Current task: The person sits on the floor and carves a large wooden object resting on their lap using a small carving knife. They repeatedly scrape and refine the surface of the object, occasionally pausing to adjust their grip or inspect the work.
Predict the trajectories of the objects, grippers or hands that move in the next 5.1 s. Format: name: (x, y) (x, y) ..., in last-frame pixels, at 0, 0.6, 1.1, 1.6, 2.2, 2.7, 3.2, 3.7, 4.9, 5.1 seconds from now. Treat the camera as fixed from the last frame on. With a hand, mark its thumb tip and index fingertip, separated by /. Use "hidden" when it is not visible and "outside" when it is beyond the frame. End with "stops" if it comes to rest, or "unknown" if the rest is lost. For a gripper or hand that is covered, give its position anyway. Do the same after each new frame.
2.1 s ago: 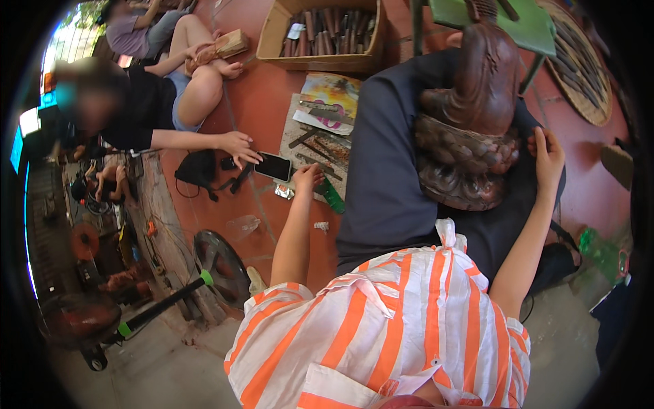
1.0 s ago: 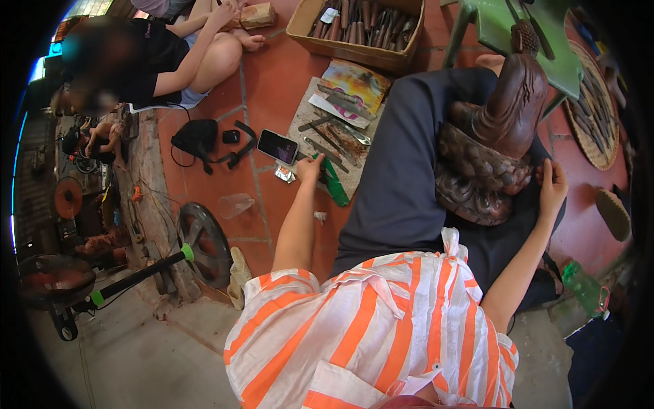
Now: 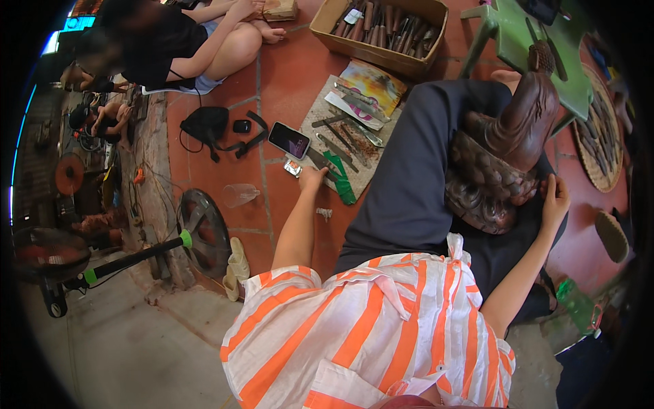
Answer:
left hand: (327, 169)/(317, 176) (351, 129)/(344, 114) (357, 148)/(352, 128) (365, 167)/(362, 145) (365, 165)/(351, 145) (356, 168)/(342, 149) (338, 169)/(332, 154) (314, 174)/(310, 173) (364, 122)/(359, 116) (372, 111)/(367, 98)

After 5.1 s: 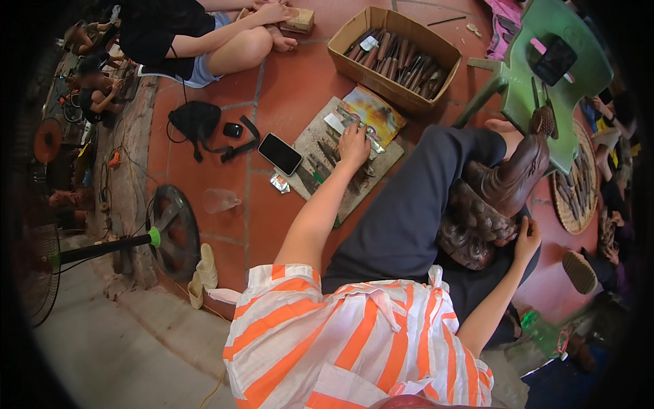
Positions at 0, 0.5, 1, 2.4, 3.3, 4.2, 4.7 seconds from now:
left hand: (367, 139)/(364, 126) (363, 147)/(359, 129) (351, 138)/(337, 132) (363, 157)/(360, 150) (329, 161)/(326, 171) (300, 182)/(298, 187) (309, 190)/(304, 198)

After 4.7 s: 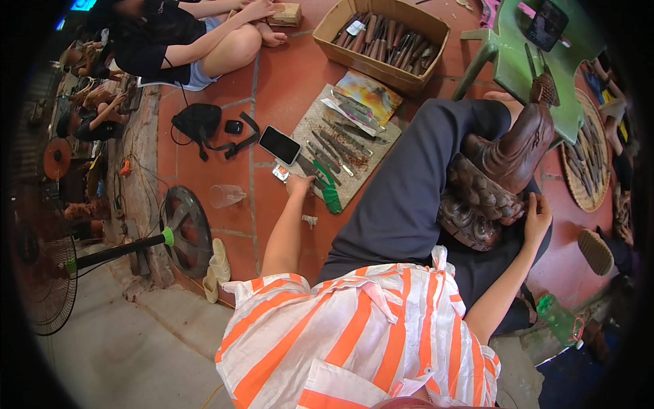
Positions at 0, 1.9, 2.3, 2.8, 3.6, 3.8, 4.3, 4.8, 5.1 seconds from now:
flat steel carving knife: (530, 61) (523, 57) (520, 65) (537, 120) (542, 241) (543, 248) (506, 283) (511, 259) (507, 257)
left hand: (313, 178)/(309, 186) (506, 70)/(521, 74) (497, 87)/(514, 76) (495, 63)/(502, 52) (505, 184)/(499, 187) (536, 109)/(533, 89) (543, 97)/(545, 66) (545, 96)/(549, 70) (548, 99)/(552, 72)
right hand: (533, 193)/(530, 197) (530, 194)/(526, 197) (530, 194)/(526, 197) (532, 193)/(528, 195) (540, 209)/(522, 201) (543, 228)/(531, 222) (497, 248)/(498, 248) (496, 224)/(498, 223) (496, 225)/(498, 224)

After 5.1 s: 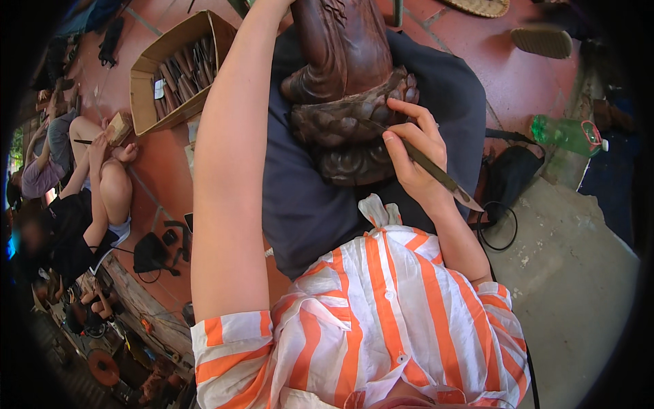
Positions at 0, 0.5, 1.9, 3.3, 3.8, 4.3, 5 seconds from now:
flat steel carving knife: (425, 163) (434, 159) (431, 154) (519, 136) (510, 132) (509, 132) (444, 193)
right hand: (388, 137)/(391, 132) (391, 136)/(394, 132) (391, 135)/(392, 130) (512, 111)/(501, 103) (502, 110)/(492, 108) (492, 109)/(485, 108) (404, 174)/(406, 171)

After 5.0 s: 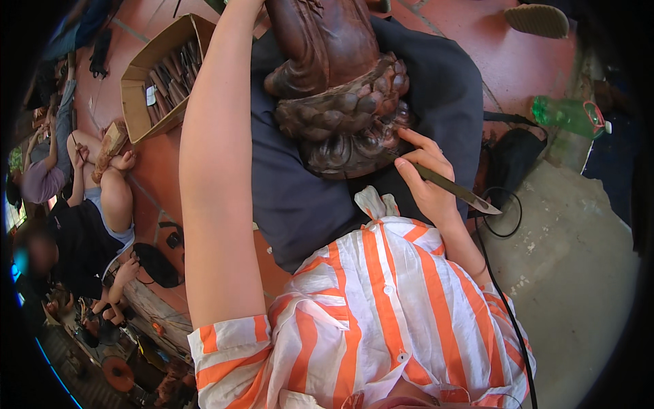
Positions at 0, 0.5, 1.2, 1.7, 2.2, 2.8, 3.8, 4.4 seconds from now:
dark wooden Buddha statue: (335, 78) (335, 78) (334, 77) (334, 77) (335, 75) (335, 75) (333, 61) (335, 68)

